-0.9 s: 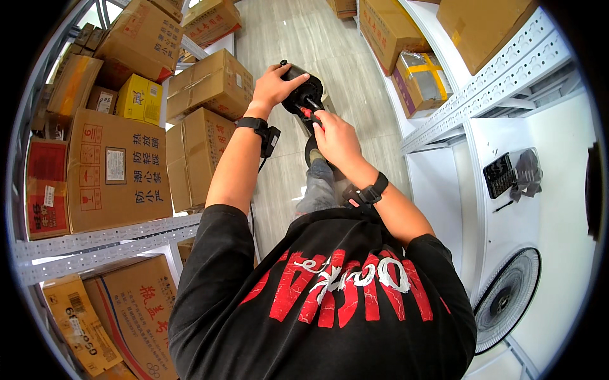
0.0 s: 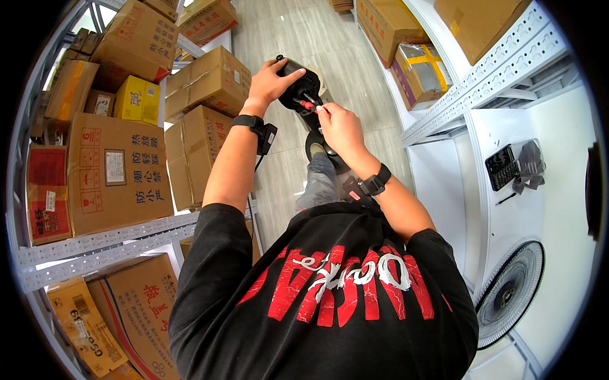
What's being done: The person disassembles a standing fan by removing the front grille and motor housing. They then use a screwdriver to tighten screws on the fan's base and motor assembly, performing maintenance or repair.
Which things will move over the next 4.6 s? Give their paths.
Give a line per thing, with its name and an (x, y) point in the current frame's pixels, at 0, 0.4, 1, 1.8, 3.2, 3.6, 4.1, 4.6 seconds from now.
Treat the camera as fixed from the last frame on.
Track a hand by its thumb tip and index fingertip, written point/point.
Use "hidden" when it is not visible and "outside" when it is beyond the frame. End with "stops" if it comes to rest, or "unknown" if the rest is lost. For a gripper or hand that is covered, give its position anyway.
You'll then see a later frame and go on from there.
right hand: (320, 107)/(325, 115) (321, 106)/(329, 117) (317, 111)/(326, 116) (315, 113)/(325, 117) (314, 118)/(324, 120) (309, 119)/(318, 117) (310, 117)/(322, 121) (314, 119)/(325, 116)

